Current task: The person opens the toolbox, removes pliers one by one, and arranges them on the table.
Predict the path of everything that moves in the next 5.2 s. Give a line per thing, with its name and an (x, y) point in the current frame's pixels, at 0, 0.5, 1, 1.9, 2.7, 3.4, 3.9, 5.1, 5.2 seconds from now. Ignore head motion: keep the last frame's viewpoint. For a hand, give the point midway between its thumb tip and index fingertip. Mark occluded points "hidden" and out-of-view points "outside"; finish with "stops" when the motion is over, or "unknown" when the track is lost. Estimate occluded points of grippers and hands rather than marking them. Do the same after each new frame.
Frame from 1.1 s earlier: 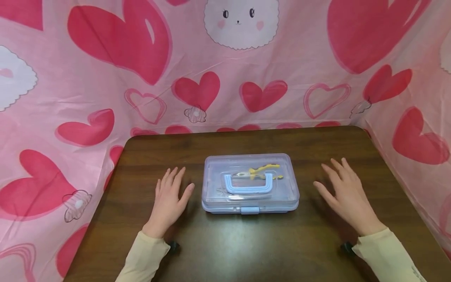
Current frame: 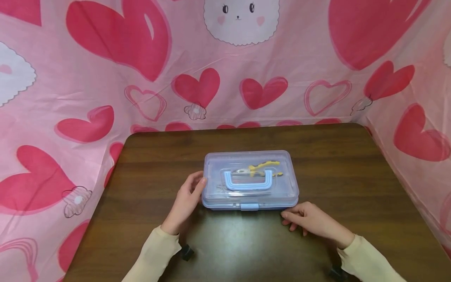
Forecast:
right hand: (284, 222) (272, 218) (262, 214) (254, 212) (254, 213) (254, 213) (254, 213) (255, 221) (255, 222)

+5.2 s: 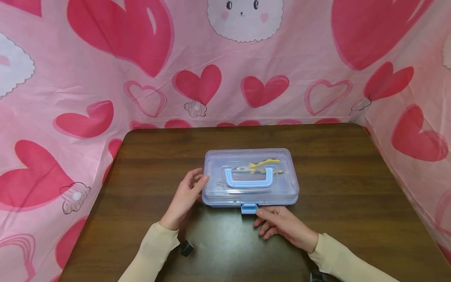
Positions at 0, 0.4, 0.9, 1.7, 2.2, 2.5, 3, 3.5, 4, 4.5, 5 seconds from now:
left hand: (205, 174) (205, 174) (205, 174) (206, 174) (206, 174) (206, 175) (205, 177) (205, 179) (208, 186) stops
right hand: (255, 219) (257, 231) (256, 227) (263, 237) (273, 225) (287, 207) (302, 194) (302, 190) (296, 188) stops

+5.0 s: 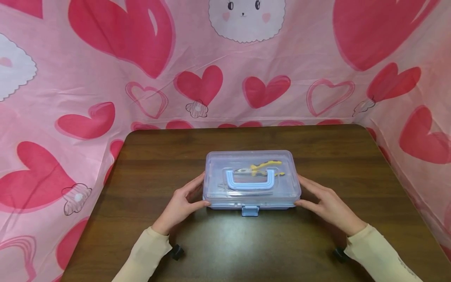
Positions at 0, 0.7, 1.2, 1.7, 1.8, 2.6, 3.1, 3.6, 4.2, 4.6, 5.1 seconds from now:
blue toolbox with clear lid: (252, 180) (252, 179) (251, 178) (252, 177) (252, 177) (252, 176) (252, 176) (251, 172) (251, 169) stops
left hand: (208, 189) (207, 186) (205, 181) (205, 178) (205, 177) (202, 168) (201, 159) (200, 147) (200, 136) (198, 131) (197, 128)
right hand: (297, 190) (298, 190) (300, 187) (302, 182) (303, 181) (302, 168) (302, 156) (303, 147) (307, 136) (303, 132) (300, 128)

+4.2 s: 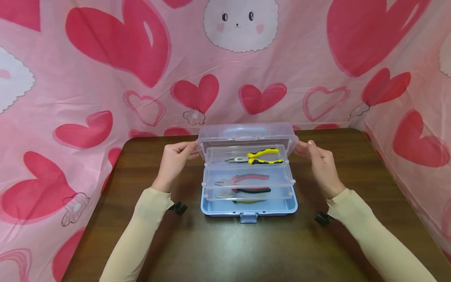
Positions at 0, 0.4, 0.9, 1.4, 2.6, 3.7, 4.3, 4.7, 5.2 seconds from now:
left hand: (197, 143) (195, 137) (194, 135) (193, 133) (200, 134) (200, 136) (199, 142) (200, 147) (200, 150)
right hand: (303, 141) (299, 137) (295, 134) (293, 132) (291, 131) (288, 131) (287, 136) (286, 142) (286, 142)

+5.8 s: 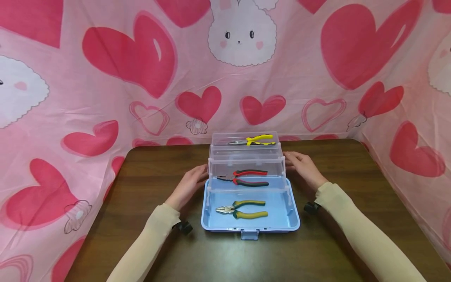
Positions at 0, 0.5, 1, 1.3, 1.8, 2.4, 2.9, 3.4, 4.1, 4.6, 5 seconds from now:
left hand: (206, 166) (206, 179) (205, 190) (205, 194) (205, 201) stops
right hand: (286, 153) (290, 149) (286, 139) (281, 136) (273, 136) (264, 136) (259, 138) (254, 139) stops

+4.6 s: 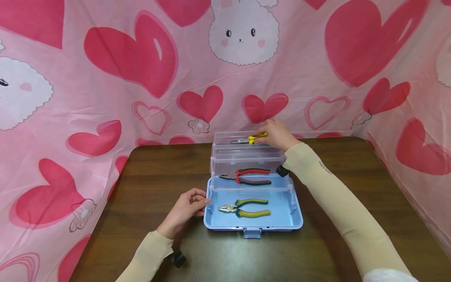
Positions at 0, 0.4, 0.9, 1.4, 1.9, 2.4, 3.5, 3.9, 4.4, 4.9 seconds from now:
yellow needle-nose pliers: (253, 139) (253, 139) (254, 138) (255, 138) (256, 136) (260, 129) (307, 145) (331, 156) (349, 163) (364, 172)
right hand: (254, 140) (255, 139) (256, 140) (259, 139) (259, 138) (264, 133) (311, 150) (337, 162) (355, 169) (371, 177)

